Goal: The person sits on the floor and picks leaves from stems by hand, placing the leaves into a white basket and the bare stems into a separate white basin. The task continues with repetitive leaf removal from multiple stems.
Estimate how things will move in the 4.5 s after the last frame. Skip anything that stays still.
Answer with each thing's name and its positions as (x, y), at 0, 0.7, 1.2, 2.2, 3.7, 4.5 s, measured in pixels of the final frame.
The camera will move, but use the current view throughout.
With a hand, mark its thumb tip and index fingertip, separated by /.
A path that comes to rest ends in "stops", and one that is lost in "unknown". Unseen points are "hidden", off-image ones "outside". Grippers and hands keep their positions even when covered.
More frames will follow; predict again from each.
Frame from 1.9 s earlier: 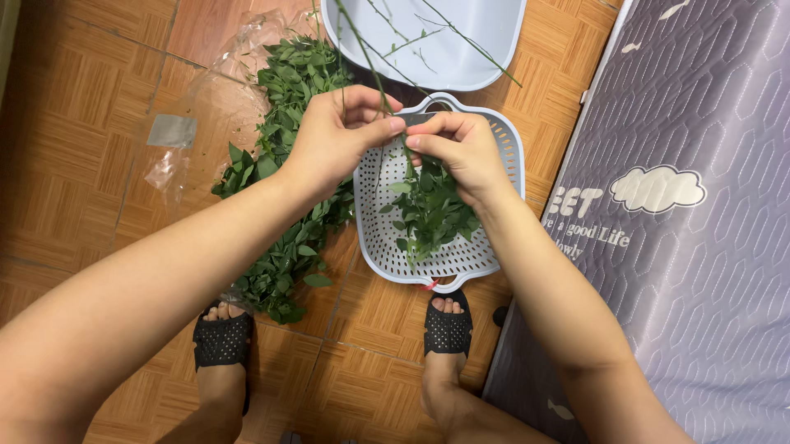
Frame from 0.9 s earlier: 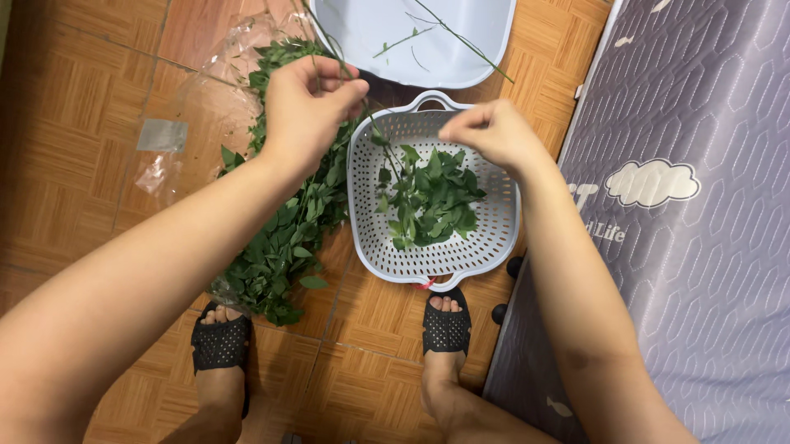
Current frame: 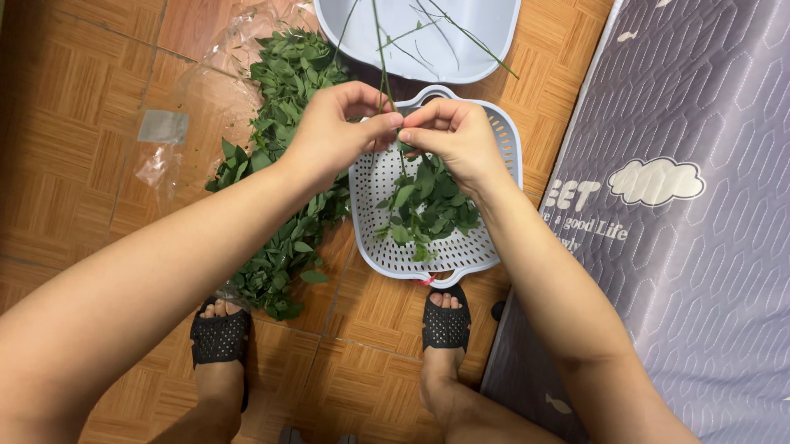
long branching green stem: (386, 89) (319, 66) (364, 74) (354, 83) (288, 54) (268, 48)
left hand: (396, 118)/(391, 112) (323, 69)/(317, 65) (370, 87)/(370, 81) (385, 113)/(387, 115) (311, 68)/(312, 66) (326, 72)/(326, 76)
right hand: (408, 133)/(410, 125) (454, 138)/(453, 132) (418, 146)/(401, 138) (427, 139)/(421, 130) (449, 137)/(445, 129) (405, 133)/(417, 116)

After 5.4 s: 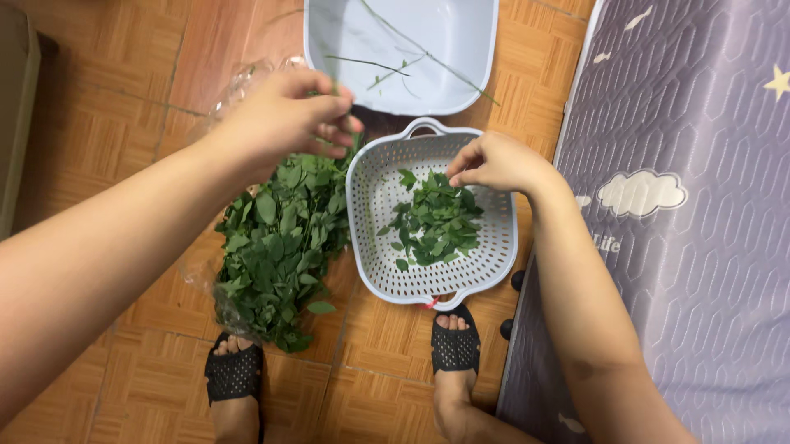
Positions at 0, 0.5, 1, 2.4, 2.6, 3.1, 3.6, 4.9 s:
long branching green stem: (331, 84) (414, 37) (396, 38) stops
long branching green stem: hidden hidden hidden hidden hidden (252, 249) (228, 255) (268, 216)
left hand: (340, 101)/(346, 107) (422, 42)/(421, 50) (335, 117)/(336, 96) (271, 304)/(261, 291) (257, 299)/(252, 294) (219, 298)/(209, 299) (191, 304)/(177, 306) (240, 302)/(217, 258)
right hand: (460, 185)/(456, 176) (478, 140)/(480, 122) (438, 136)/(441, 111) (272, 270)/(273, 262) (268, 269)/(269, 260) (301, 292)/(286, 273) (332, 263)/(322, 256) (279, 235)/(257, 232)

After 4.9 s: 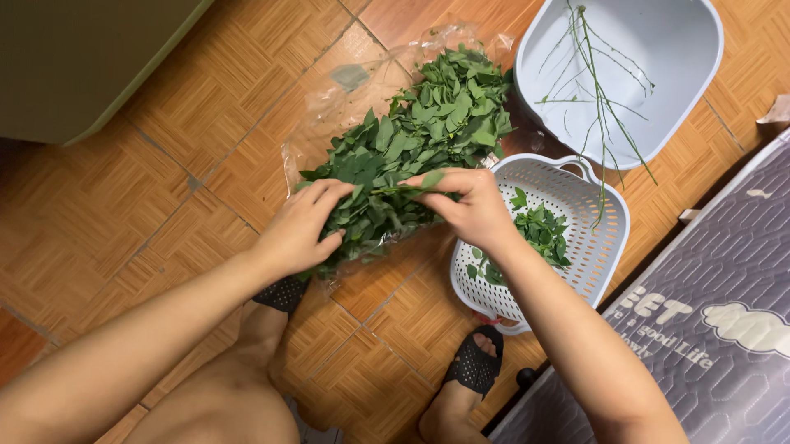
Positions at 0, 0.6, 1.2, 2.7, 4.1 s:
long branching green stem: (426, 176) (483, 123) (596, 179) (557, 223) (536, 240)
left hand: (342, 236)/(352, 187) (351, 227)/(360, 183) (660, 89)/(741, 33) (579, 158)/(575, 154) (568, 198)/(569, 184)
right hand: (422, 198)/(409, 184) (543, 94)/(541, 70) (669, 127)/(635, 112) (580, 199)/(585, 193) (567, 249)/(563, 230)

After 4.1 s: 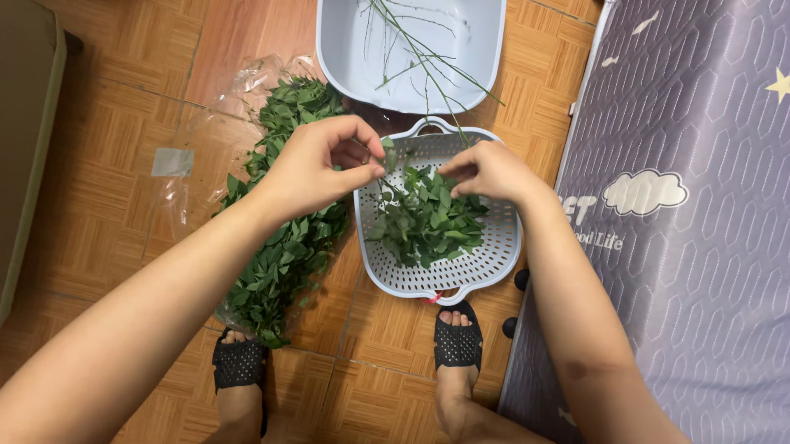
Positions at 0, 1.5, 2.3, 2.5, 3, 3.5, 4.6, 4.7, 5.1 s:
long branching green stem: (405, 207) (408, 203) (403, 204) (399, 205) (383, 200) (400, 194) (367, 175) (372, 168) (385, 165)
left hand: (379, 170)/(374, 156) (367, 139)/(352, 121) (390, 148)/(376, 151) (355, 127)/(345, 136) (337, 113)/(327, 123) (382, 141)/(375, 138) (347, 125)/(340, 128) (353, 121)/(345, 126) (386, 163)/(381, 150)
right hand: (456, 192)/(446, 176) (421, 167)/(410, 155) (413, 160)/(412, 154) (434, 162)/(435, 155) (436, 189)/(431, 182) (400, 179)/(396, 173) (414, 172)/(410, 167) (399, 182)/(396, 170) (397, 173)/(393, 165)

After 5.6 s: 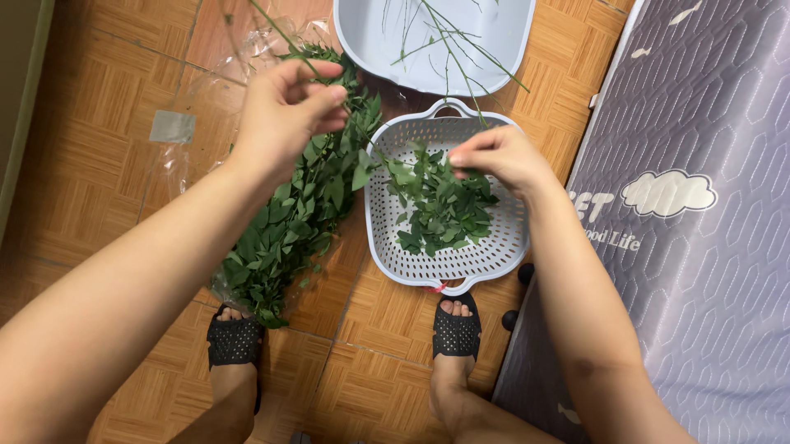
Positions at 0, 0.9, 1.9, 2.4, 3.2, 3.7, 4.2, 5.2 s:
long branching green stem: (342, 109) (394, 143) (346, 112) (371, 127) (359, 119) (329, 107) (360, 116) (319, 97)
left hand: (342, 92)/(343, 77) (400, 150)/(395, 114) (349, 111)/(344, 91) (390, 136)/(383, 113) (393, 144)/(387, 123) (364, 137)/(359, 118) (393, 147)/(387, 130) (366, 118)/(353, 105)
right hand: (456, 158)/(451, 153) (428, 167)/(427, 160) (469, 181)/(466, 174) (433, 144)/(423, 141) (456, 171)/(456, 162) (454, 177)/(445, 163) (430, 172)/(427, 164) (435, 158)/(432, 152)

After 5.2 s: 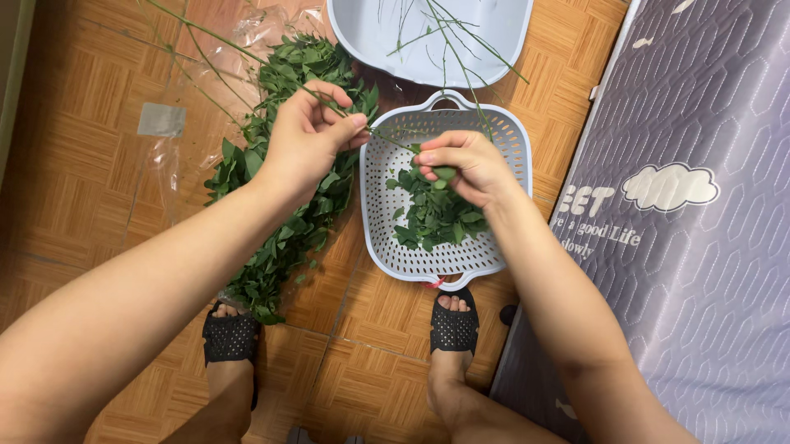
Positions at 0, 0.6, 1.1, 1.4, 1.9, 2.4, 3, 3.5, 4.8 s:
long branching green stem: (309, 92) (323, 74) outside (443, 1) (435, 9) stops
left hand: (358, 115)/(345, 101) (344, 96)/(331, 62) (462, 16)/outside (452, 7)/outside (309, 146)/(301, 127) (308, 222)/(296, 213) (310, 229)/(305, 206) (308, 228)/(298, 200) (286, 241)/(289, 225)
right hand: (429, 154)/(426, 148) (451, 180)/(446, 171) (457, 188)/(449, 162) (457, 187)/(448, 169) (432, 195)/(422, 170) (326, 212)/(348, 215) (344, 204)/(348, 193) (351, 240)/(356, 233) (342, 279)/(357, 258)

